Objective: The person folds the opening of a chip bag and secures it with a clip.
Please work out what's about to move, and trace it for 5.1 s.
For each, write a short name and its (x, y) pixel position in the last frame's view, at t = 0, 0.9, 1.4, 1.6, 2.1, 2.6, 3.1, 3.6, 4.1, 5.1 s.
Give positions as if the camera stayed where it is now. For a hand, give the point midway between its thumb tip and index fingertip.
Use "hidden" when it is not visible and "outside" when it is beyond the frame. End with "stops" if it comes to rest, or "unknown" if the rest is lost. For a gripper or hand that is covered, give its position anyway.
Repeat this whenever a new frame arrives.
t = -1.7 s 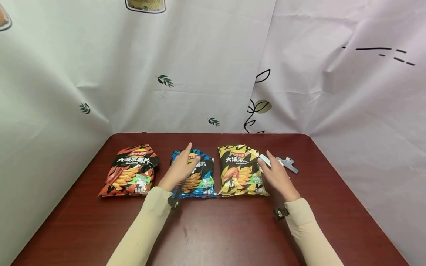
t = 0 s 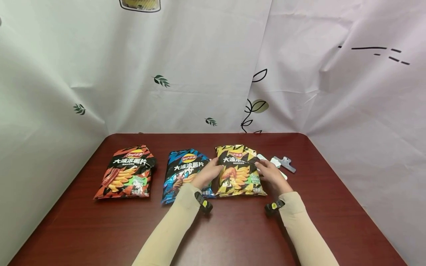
yellow chip bag: (238, 171) (238, 172) (238, 172) (238, 173) (239, 175) (239, 177) (238, 179) (237, 180) (234, 182) (230, 185)
left hand: (218, 162) (218, 165) (218, 166) (218, 166) (218, 163) (214, 161) (214, 159) (212, 158) (209, 158) (204, 158)
right hand: (256, 162) (254, 165) (254, 165) (255, 165) (256, 165) (256, 166) (252, 167) (252, 167) (251, 167) (247, 170)

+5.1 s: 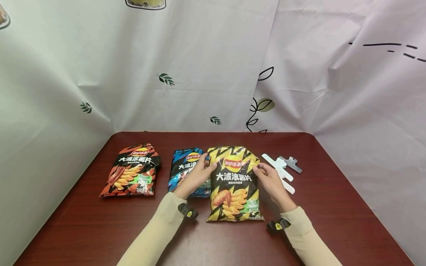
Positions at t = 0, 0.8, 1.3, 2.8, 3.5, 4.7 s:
yellow chip bag: (234, 185) (232, 186) (231, 186) (226, 190) (222, 194) (220, 197)
left hand: (208, 158) (204, 150) (205, 145) (215, 151) (218, 154) (218, 159)
right hand: (251, 170) (250, 171) (249, 170) (242, 171) stops

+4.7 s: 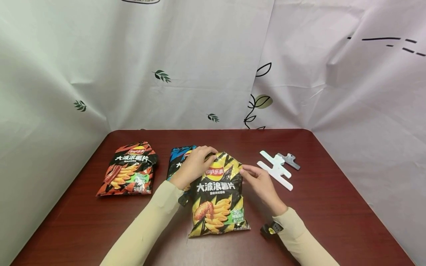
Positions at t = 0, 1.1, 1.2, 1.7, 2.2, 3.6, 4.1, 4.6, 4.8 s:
right hand: (238, 170) (236, 172) (236, 172) (236, 173) (236, 173) (234, 176) stops

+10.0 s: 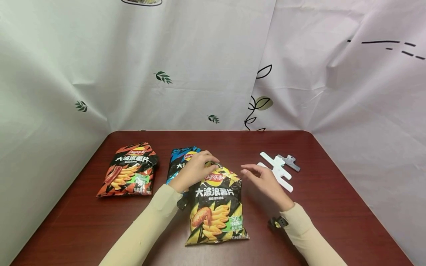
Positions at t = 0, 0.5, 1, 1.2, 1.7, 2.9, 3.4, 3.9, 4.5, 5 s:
right hand: (239, 170) (249, 167) (258, 164) (261, 163) (267, 163) (272, 164) (273, 166) (274, 169) stops

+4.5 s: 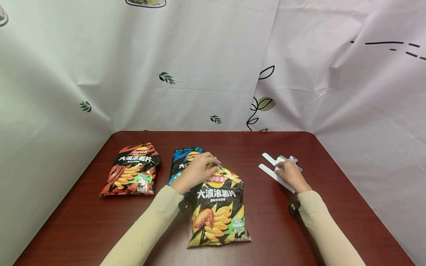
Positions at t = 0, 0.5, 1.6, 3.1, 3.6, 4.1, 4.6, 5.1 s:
large white bag clip: (278, 177) (278, 178) (278, 178) (276, 178) (270, 176) (265, 174) (259, 171) (254, 171)
right hand: (275, 170) (275, 171) (274, 169) (274, 171) (269, 167) (262, 165) (257, 162) (252, 162)

